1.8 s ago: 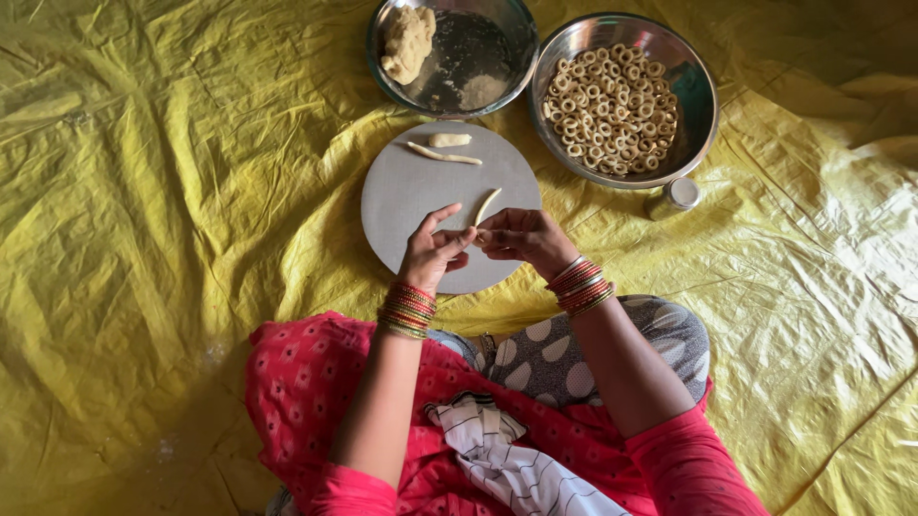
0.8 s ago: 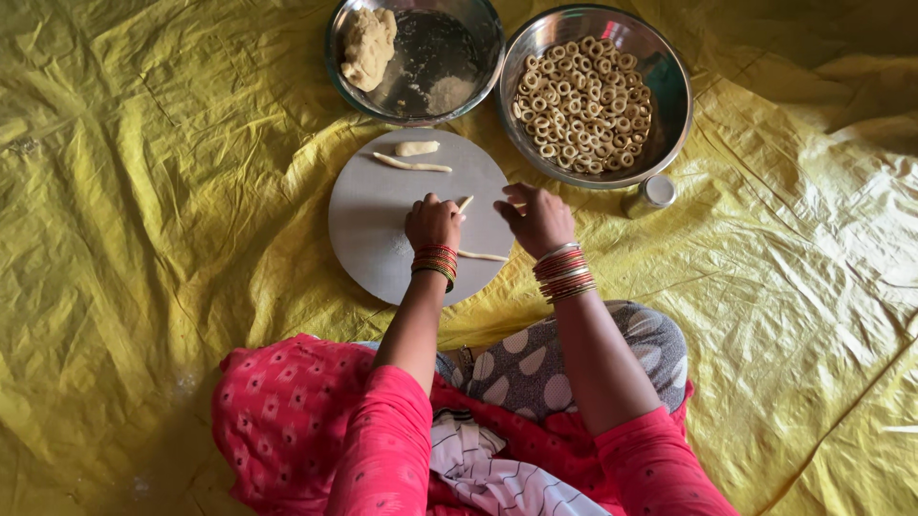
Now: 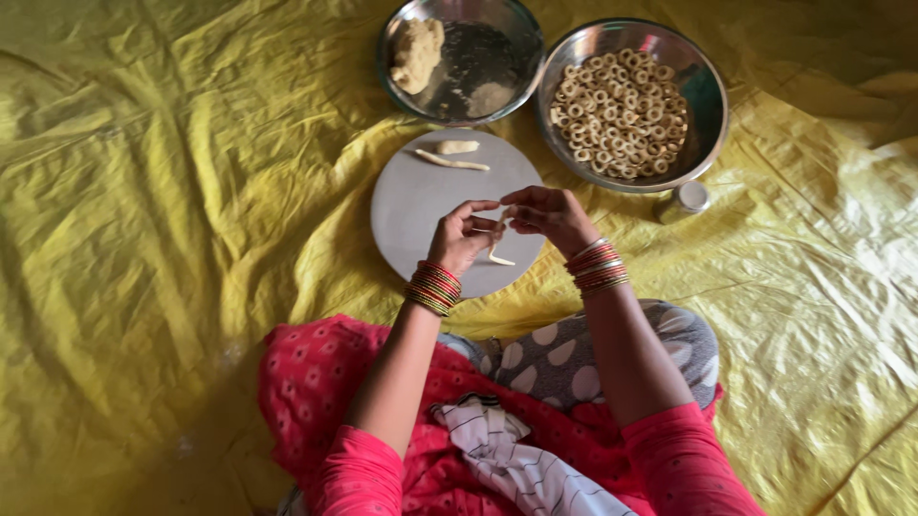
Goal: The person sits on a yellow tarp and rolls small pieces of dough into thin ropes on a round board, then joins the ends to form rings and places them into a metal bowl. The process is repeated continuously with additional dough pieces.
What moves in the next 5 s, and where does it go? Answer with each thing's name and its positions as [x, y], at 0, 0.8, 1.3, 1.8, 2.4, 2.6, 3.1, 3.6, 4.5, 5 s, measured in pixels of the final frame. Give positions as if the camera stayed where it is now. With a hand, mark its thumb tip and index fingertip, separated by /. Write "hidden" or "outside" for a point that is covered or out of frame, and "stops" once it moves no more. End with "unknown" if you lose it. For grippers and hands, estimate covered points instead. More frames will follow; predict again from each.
long thin dough rope: [498, 236] [471, 249] [488, 219] [485, 222] [482, 224] [482, 224] [456, 249] [458, 244] [449, 243] [472, 211]
left hand: [500, 234]/[498, 209] [470, 213]/[466, 199] [468, 244]/[467, 232] [487, 253]/[487, 243] [486, 261]/[489, 249] [487, 261]/[486, 253] [466, 224]/[456, 206] [468, 230]/[476, 201] [470, 244]/[474, 198] [468, 236]/[452, 206]
right hand: [515, 208]/[506, 201] [491, 247]/[484, 243] [512, 207]/[505, 202] [511, 207]/[505, 205] [508, 211]/[499, 201] [510, 211]/[502, 203] [483, 238]/[477, 234] [491, 240]/[483, 242] [493, 240]/[485, 241] [493, 218]/[489, 208]

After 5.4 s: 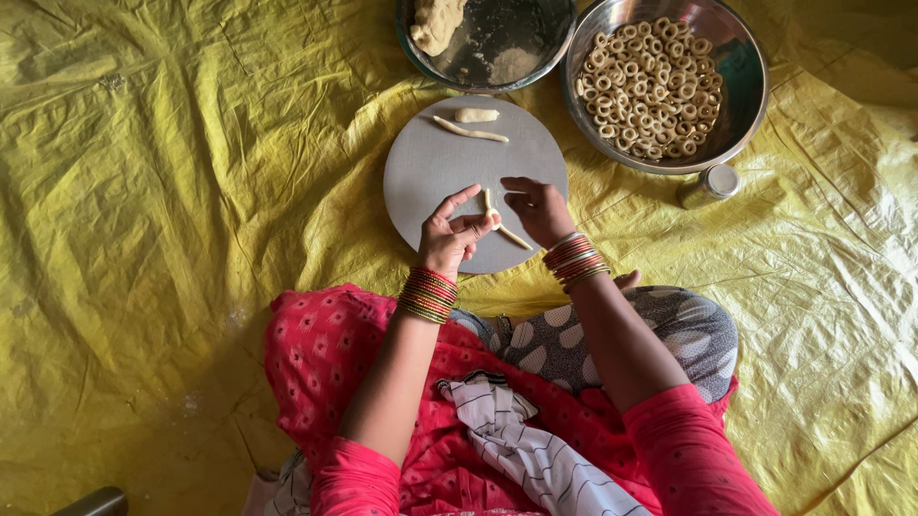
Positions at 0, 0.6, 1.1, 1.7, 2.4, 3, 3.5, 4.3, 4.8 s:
long thin dough rope: [501, 228] [501, 228] [501, 228] [501, 228] [501, 228] [501, 228] [501, 228] [501, 228] [470, 192]
left hand: [490, 218]/[480, 192] [482, 220]/[478, 192] [480, 220]/[481, 196] [492, 220]/[482, 193] [487, 214]/[487, 191] [501, 216]/[495, 192] [491, 208]/[494, 192] [498, 204]/[497, 189] [434, 216]/[435, 211]
right hand: [507, 198]/[500, 183] [508, 206]/[491, 207] [509, 216]/[497, 213] [511, 213]/[501, 210] [515, 213]/[504, 211] [521, 213]/[510, 208] [523, 212]/[512, 209] [643, 135]/[662, 111] [488, 225]/[510, 206]

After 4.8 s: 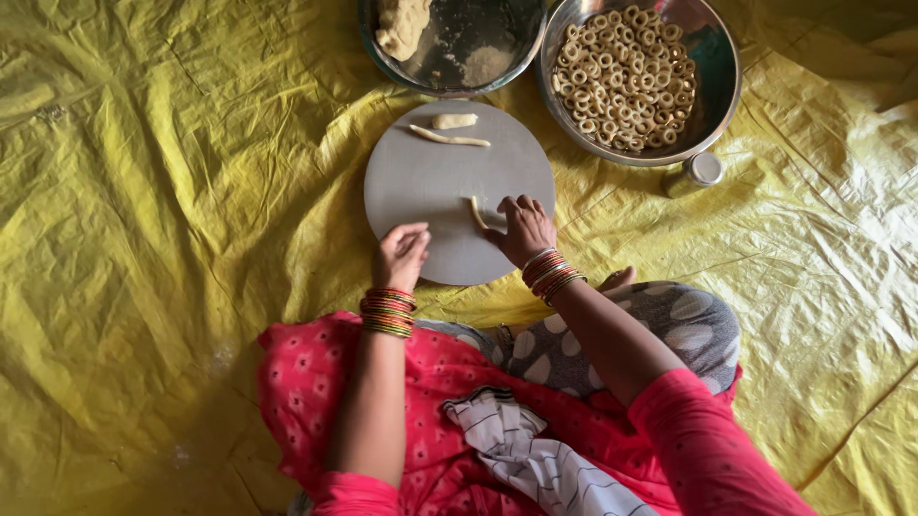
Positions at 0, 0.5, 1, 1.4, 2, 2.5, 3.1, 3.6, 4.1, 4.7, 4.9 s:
long thin dough rope: [482, 222] [479, 226] [459, 218] [445, 231] [452, 227] [464, 229] [500, 217] hidden hidden [473, 207] [473, 207]
left hand: [427, 233]/[427, 226] [444, 220]/[450, 218] [453, 232]/[465, 222] [456, 223]/[452, 200] [466, 227]/[454, 191] [470, 235]/[477, 199] [462, 224]/[447, 196] [461, 229]/[452, 201] [454, 222]/[458, 203] [460, 228]/[457, 208] [463, 230]/[454, 207]
right hand: [483, 234]/[503, 212] [493, 220]/[494, 216] [498, 210]/[491, 205] [476, 238]/[473, 236] [481, 232]/[475, 236] [485, 233]/[481, 237] [499, 223]/[494, 210] [484, 224]/[472, 209] [479, 227]/[465, 219] [483, 224]/[474, 219] [482, 225]/[474, 222]

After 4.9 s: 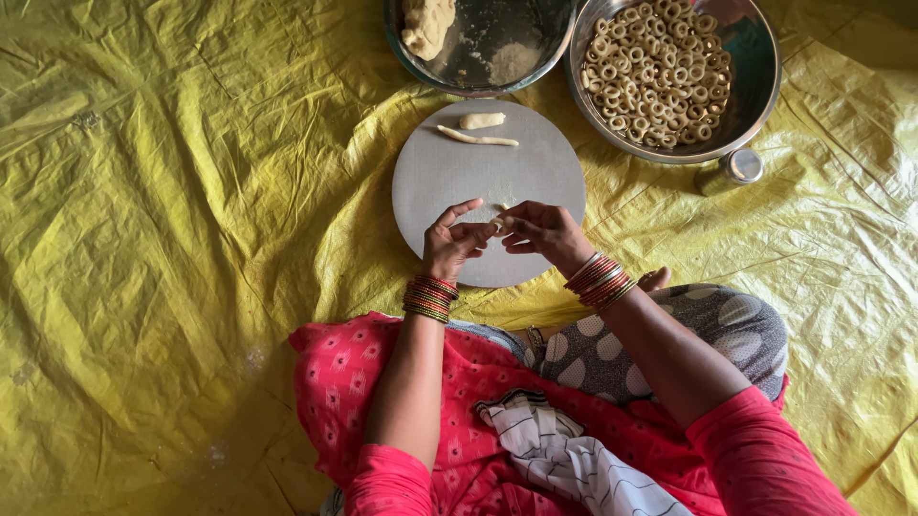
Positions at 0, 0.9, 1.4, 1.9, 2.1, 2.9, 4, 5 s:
long thin dough rope: [498, 206] [498, 206] [498, 206] [498, 206] [498, 206] [522, 217] [504, 217] [500, 220]
right hand: [510, 223]/[501, 220] [511, 225]/[505, 222] [511, 228]/[503, 220] [510, 228]/[503, 221] [515, 228]/[509, 223] [527, 221]/[532, 210] [520, 213]/[516, 213] [512, 227]/[503, 232]

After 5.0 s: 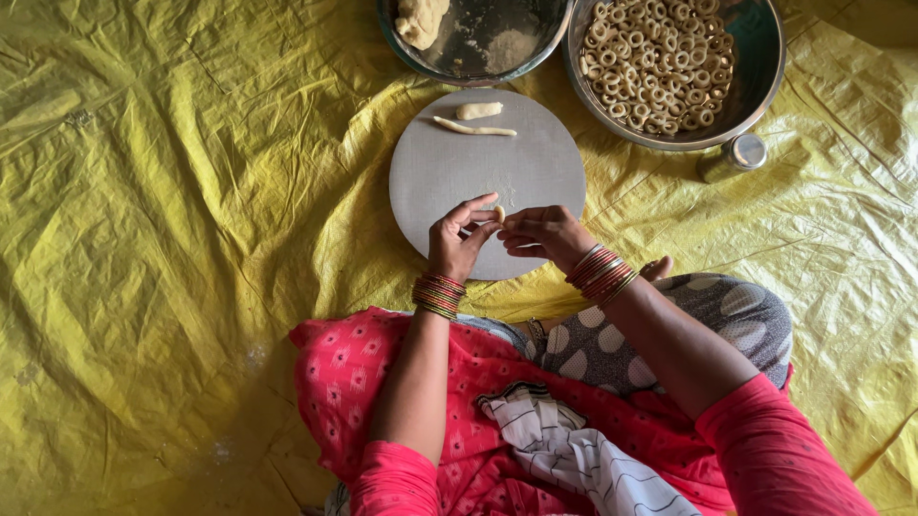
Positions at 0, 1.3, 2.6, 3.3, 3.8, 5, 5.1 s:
left hand: [499, 224]/[495, 195] [492, 214]/[465, 179] [492, 226]/[483, 195] [485, 217]/[476, 188] [494, 223]/[480, 195] [494, 222]/[479, 186] [494, 221]/[479, 185]
right hand: [512, 222]/[503, 227] [517, 216]/[516, 206] [526, 201]/[509, 186] [503, 223]/[488, 212] [506, 221]/[496, 210] stops

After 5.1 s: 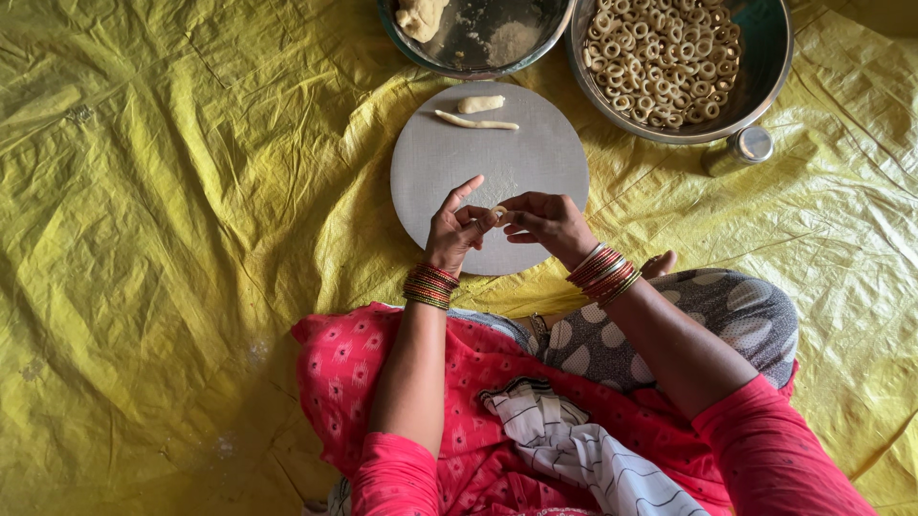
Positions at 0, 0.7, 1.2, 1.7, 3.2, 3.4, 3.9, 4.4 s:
thin dough rope: [476, 123] [476, 123] [476, 123] hidden [477, 134] [473, 134] [503, 237] [499, 240]
left hand: [496, 216]/[480, 179] [491, 212]/[480, 182] [490, 213]/[486, 190] [484, 212]/[482, 196] [456, 202]/[454, 189] [460, 205]/[456, 193] [498, 226]/[491, 197] [501, 225]/[499, 205]
right hand: [510, 212]/[501, 209] [511, 215]/[504, 209] [512, 216]/[503, 209] [558, 181]/[559, 190] [503, 146]/[500, 134] [495, 144]/[496, 136] [511, 201]/[506, 204] [524, 209]/[509, 210]

